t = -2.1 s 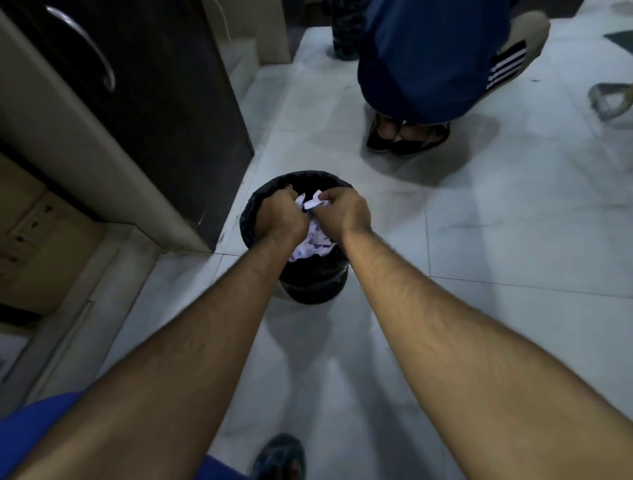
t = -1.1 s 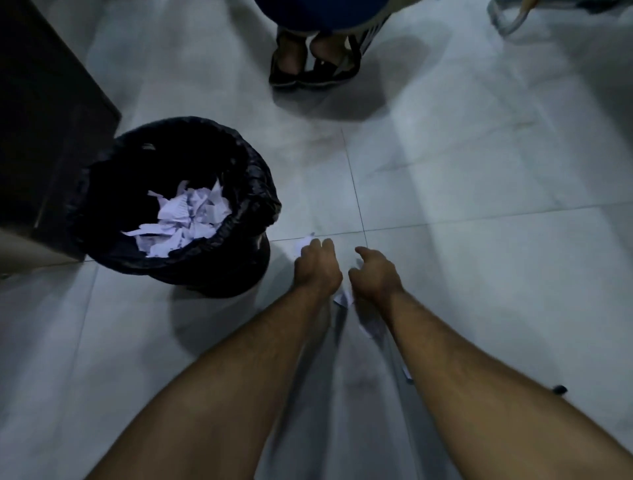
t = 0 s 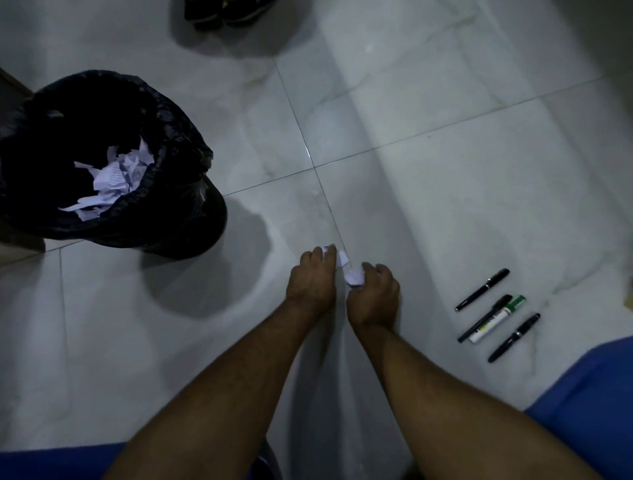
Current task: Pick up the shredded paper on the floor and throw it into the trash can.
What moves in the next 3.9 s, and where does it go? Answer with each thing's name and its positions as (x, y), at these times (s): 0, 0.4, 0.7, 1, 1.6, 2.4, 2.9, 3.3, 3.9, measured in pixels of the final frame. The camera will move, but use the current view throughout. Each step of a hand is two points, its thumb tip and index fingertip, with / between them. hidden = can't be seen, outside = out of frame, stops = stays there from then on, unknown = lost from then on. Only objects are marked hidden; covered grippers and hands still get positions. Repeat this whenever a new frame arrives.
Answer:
small white paper scrap: (339, 257) (312, 256) (312, 259) (312, 265) (282, 265) (314, 287) (338, 285) (329, 276) (316, 261)
white paper scraps: (354, 277) (332, 269) (330, 268) (331, 266) (331, 271) (346, 279) (362, 284) (363, 288) (350, 272)
left hand: (332, 278)/(329, 245) (319, 282)/(316, 249) (316, 276)/(313, 253) (301, 264)/(307, 270) (286, 260)/(284, 269) (310, 282)/(310, 285) (330, 278)/(332, 278) (341, 280)/(343, 282) (312, 257)/(313, 270)
right hand: (356, 293)/(363, 274) (326, 275)/(340, 252) (328, 264)/(334, 271) (333, 265)/(334, 271) (326, 267)/(333, 274) (346, 270)/(347, 286) (360, 270)/(359, 290) (364, 277)/(362, 290) (348, 262)/(345, 275)

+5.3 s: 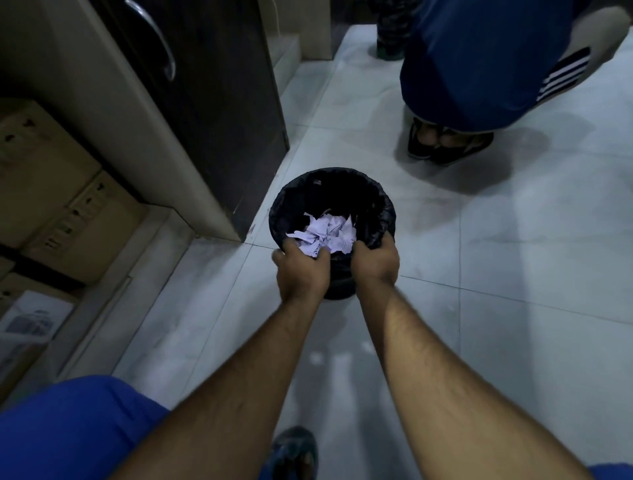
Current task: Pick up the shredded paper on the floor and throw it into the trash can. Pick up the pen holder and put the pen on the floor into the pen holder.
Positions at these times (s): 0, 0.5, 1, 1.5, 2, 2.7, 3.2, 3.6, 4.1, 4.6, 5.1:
black lined trash can: (333, 228) (278, 214) (265, 196) stops
left hand: (323, 250)/(299, 247) (263, 229)/(249, 231) (276, 187)/(268, 177) outside unknown
right hand: (357, 242)/(372, 230) (291, 217)/(298, 208) (318, 175)/(315, 176) outside unknown

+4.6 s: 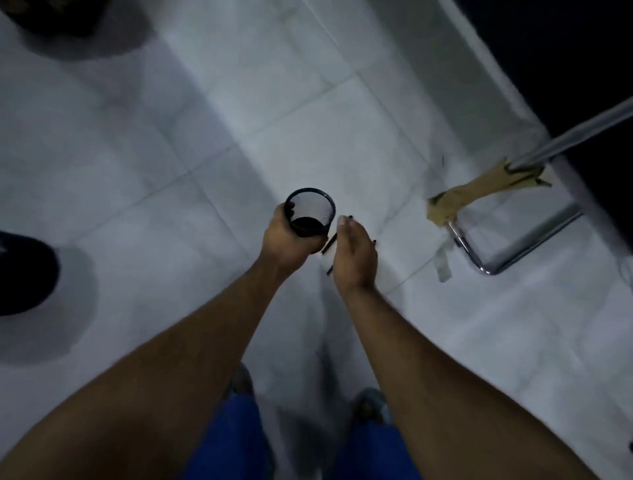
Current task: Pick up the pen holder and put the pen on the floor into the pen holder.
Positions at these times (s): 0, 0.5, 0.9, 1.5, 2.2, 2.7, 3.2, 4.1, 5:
black mesh pen holder: (310, 213) (330, 215) (314, 209) (308, 205) (320, 218) (312, 214) (308, 211) (308, 218) (299, 214)
black pen with silver trim: hidden (361, 253) (363, 226) (311, 201) (321, 210) (312, 207) (306, 199) (306, 207) (297, 201)
white marker with green cap: hidden (336, 269) (336, 269) (344, 259) (350, 251) (347, 211) (316, 216) (318, 222) (311, 218)
plain black pen: (330, 269) (330, 269) (330, 269) (330, 269) (330, 269) (330, 269) (330, 269) (335, 209) (306, 214)
left hand: (328, 237)/(297, 207) (340, 238)/(322, 218) (324, 232)/(305, 208) (317, 227)/(304, 202) (327, 241)/(315, 217) (323, 239)/(309, 215) (320, 233)/(303, 207) (317, 241)/(302, 215) (307, 237)/(293, 213)
right hand: (340, 220)/(335, 223) (350, 254)/(360, 259) (355, 225)/(360, 227) (311, 203)/(317, 194) (346, 246)/(351, 251) (342, 191)/(345, 192) (332, 216)/(339, 208) (332, 197)/(331, 197) (332, 233)/(341, 236)

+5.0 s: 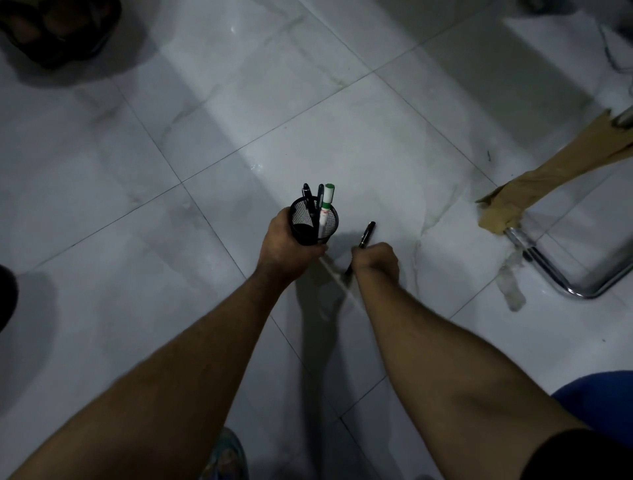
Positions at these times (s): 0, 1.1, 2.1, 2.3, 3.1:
black mesh pen holder: (313, 221) (297, 199) hidden hidden hidden
black pen with silver trim: (309, 200) (290, 180) hidden hidden hidden
white marker with green cap: (325, 208) (311, 182) hidden hidden hidden
plain black pen: (319, 205) (299, 186) hidden hidden hidden
slim black pen: (361, 247) (301, 183) hidden hidden hidden
left hand: (324, 246)/(305, 216) (314, 226)/(291, 198) unknown
right hand: (357, 245)/(368, 251) (317, 190)/(322, 190) unknown

